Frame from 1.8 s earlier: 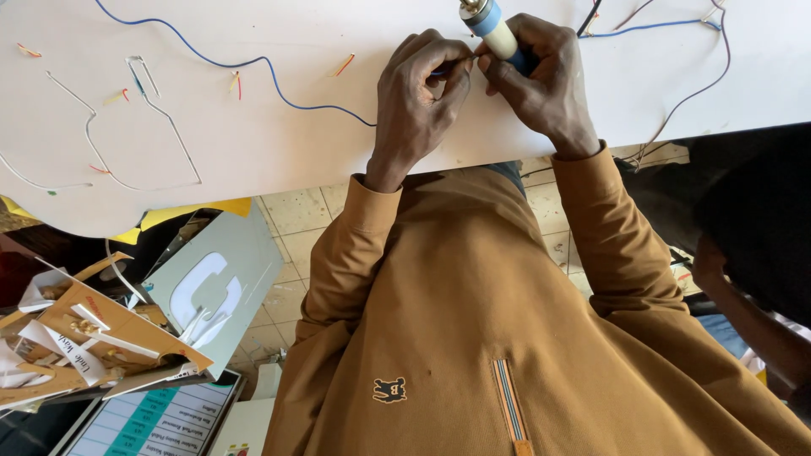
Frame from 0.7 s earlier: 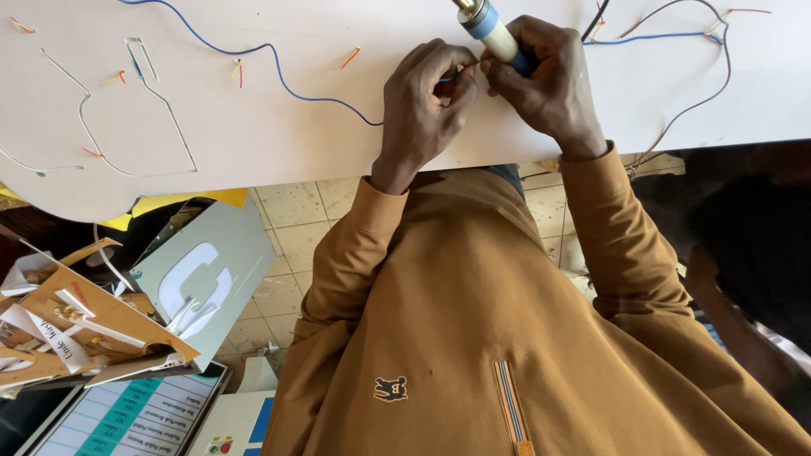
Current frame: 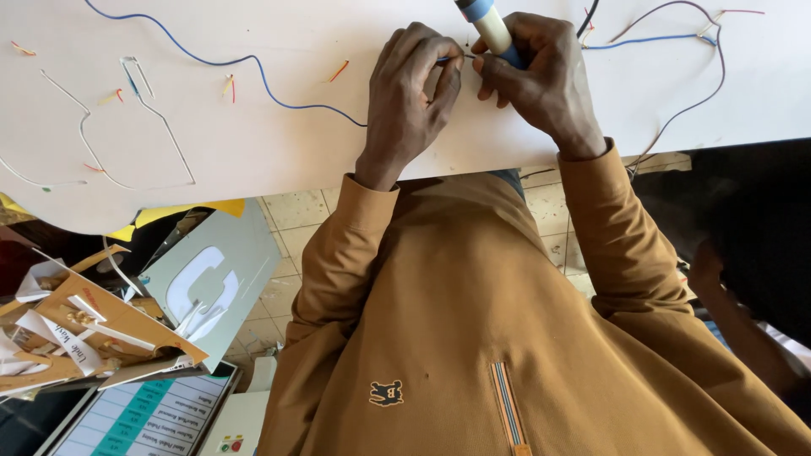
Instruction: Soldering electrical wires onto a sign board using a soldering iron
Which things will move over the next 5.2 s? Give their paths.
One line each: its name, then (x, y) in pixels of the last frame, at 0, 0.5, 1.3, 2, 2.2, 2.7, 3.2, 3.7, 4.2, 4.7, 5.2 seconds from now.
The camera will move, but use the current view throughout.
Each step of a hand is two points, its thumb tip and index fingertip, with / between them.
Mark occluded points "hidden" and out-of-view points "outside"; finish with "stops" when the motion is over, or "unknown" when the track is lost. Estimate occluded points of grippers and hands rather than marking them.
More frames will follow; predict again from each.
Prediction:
blue soldering iron: (475, 8) (471, 22) (466, 28) (481, 26) (477, 22) (482, 31) (481, 25) (476, 24) (478, 7) (465, 18) (466, 20)
long blue wire: (364, 125) (357, 130) (366, 127) (360, 128) (363, 127) (363, 125) (359, 126) (357, 126) (357, 109) (354, 120) (356, 128)
left hand: (453, 58)/(454, 64) (457, 63)/(464, 72) (455, 70)/(468, 72) (462, 63)/(470, 72) (461, 62)/(471, 65) (460, 68)/(468, 75) (460, 64)/(463, 76) (461, 63)/(462, 69) (468, 49)/(470, 47) (459, 61)/(458, 54) (456, 64)/(451, 66)
right hand: (472, 58)/(476, 57) (472, 65)/(472, 63) (478, 75)/(490, 75) (474, 68)/(479, 68) (468, 65)/(479, 62) (474, 71)/(486, 73) (470, 65)/(481, 62) (469, 68)/(482, 65) (474, 65)/(478, 62) (470, 68)/(480, 65) (469, 70)/(471, 63)

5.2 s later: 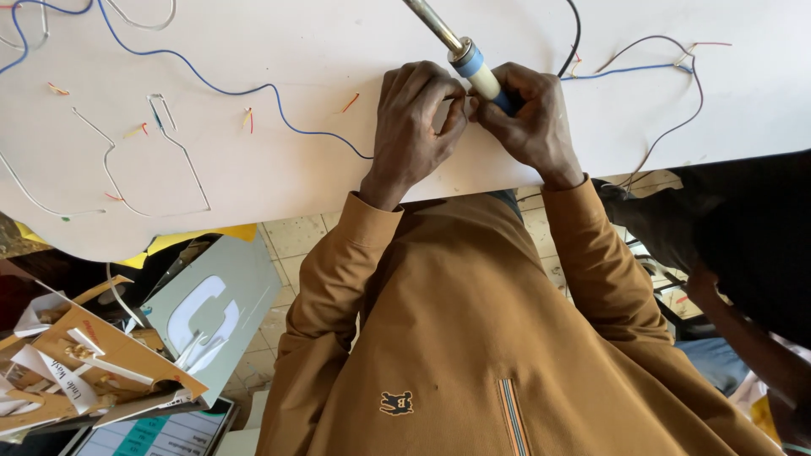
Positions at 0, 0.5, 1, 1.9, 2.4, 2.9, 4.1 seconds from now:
blue soldering iron: (468, 60) (468, 57) (460, 63) (476, 68) (474, 64) (512, 45) (603, 19)
long blue wire: (369, 157) (369, 161) (368, 163) (368, 162) (373, 177) (358, 117) (349, 122)
left hand: (461, 98)/(456, 100) (456, 96)/(457, 98) (463, 100)/(462, 99) (455, 94)/(457, 104) (450, 115)/(458, 113) (346, 120)/(351, 126) (329, 130)/(330, 139)
right hand: (471, 103)/(473, 97) (477, 101)/(471, 89) (474, 108)/(477, 104) (462, 94)/(473, 93) (470, 97)/(483, 99) (490, 90)/(490, 72) (588, 61)/(553, 63)

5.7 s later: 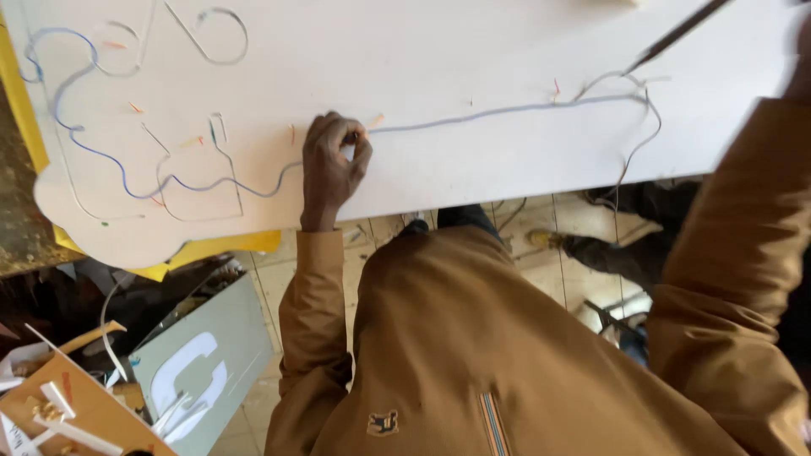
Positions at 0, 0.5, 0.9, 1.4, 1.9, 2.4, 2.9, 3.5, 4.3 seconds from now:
blue soldering iron: (722, 4) (602, 31) (503, 53) (375, 80) (362, 73) (441, 28) (547, 26) (520, 52) (528, 73)
long blue wire: (375, 130) (370, 125) (371, 124) (320, 185) (332, 184) (367, 139) (382, 128) (377, 121) (369, 125)
left hand: (363, 135)/(363, 136) (354, 135)/(357, 138) (355, 135)/(357, 140) (378, 94)/(392, 105) (374, 79)/(393, 86) (397, 127)/(393, 118) (373, 128)/(367, 140) (367, 130)/(366, 132) (354, 134)/(353, 140)
right hand: outside (653, 12)/(633, 16) unknown

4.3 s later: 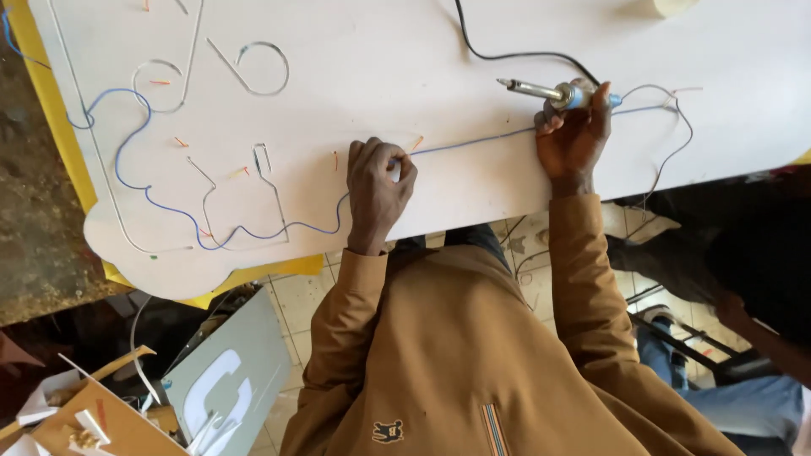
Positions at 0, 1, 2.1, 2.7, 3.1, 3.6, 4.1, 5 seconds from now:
blue soldering iron: (570, 96) (572, 96) (533, 148) (497, 167) (493, 167) (489, 175) (489, 175) (510, 187)
right hand: (605, 86)/(574, 90) (613, 93)/(583, 87) (553, 136)/(556, 144) (514, 159)/(522, 162) (511, 162)/(519, 164) (504, 171)/(513, 172) (504, 173)/(511, 174) (531, 182)/(537, 186)

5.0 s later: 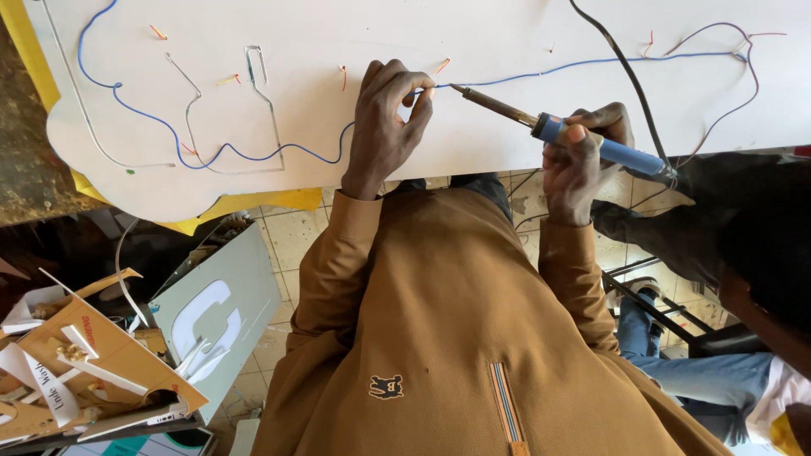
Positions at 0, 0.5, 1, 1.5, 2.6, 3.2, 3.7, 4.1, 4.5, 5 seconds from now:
blue soldering iron: (549, 128) (534, 133) (526, 132) (522, 133) (516, 138) (519, 132) (517, 131) (512, 136) (509, 137) (577, 85)
right hand: (578, 122)/(579, 131) (560, 133)/(567, 134) (547, 134)/(559, 133) (543, 135)/(554, 135) (535, 139)/(547, 141) (540, 132)/(552, 133) (541, 135)/(540, 146) (529, 138)/(543, 142) (525, 138)/(540, 142) (587, 141)/(583, 105)

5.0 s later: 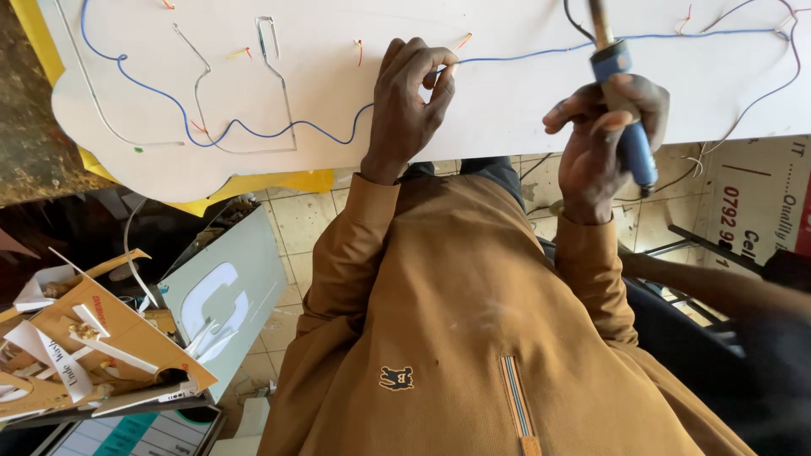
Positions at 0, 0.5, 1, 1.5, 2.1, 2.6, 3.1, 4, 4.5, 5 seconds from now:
blue soldering iron: (611, 62) (536, 32) (510, 33) (508, 31) (510, 30) (498, 32) (503, 26) (497, 29) (496, 35) (492, 37)
long blue wire: (460, 62) (481, 70) (476, 74) (478, 76) (478, 68) (472, 74) (474, 70) (469, 76) stops
left hand: (447, 70)/(452, 72) (468, 73)/(473, 80) (466, 77)/(472, 82) (469, 79)/(477, 83) (473, 70)/(468, 78) (465, 71)/(459, 81) (468, 75)/(465, 78) (465, 82)/(462, 85) (466, 81)/(462, 88) (457, 87)/(454, 92)
right hand: (619, 123)/(615, 84) (499, 77)/(510, 79) (487, 72)/(490, 79) (488, 73)/(489, 79) (482, 67)/(489, 72) (480, 70)/(482, 76) (478, 69)/(484, 68) (474, 74)/(473, 66) (473, 77)/(476, 71) (474, 80)/(479, 79)

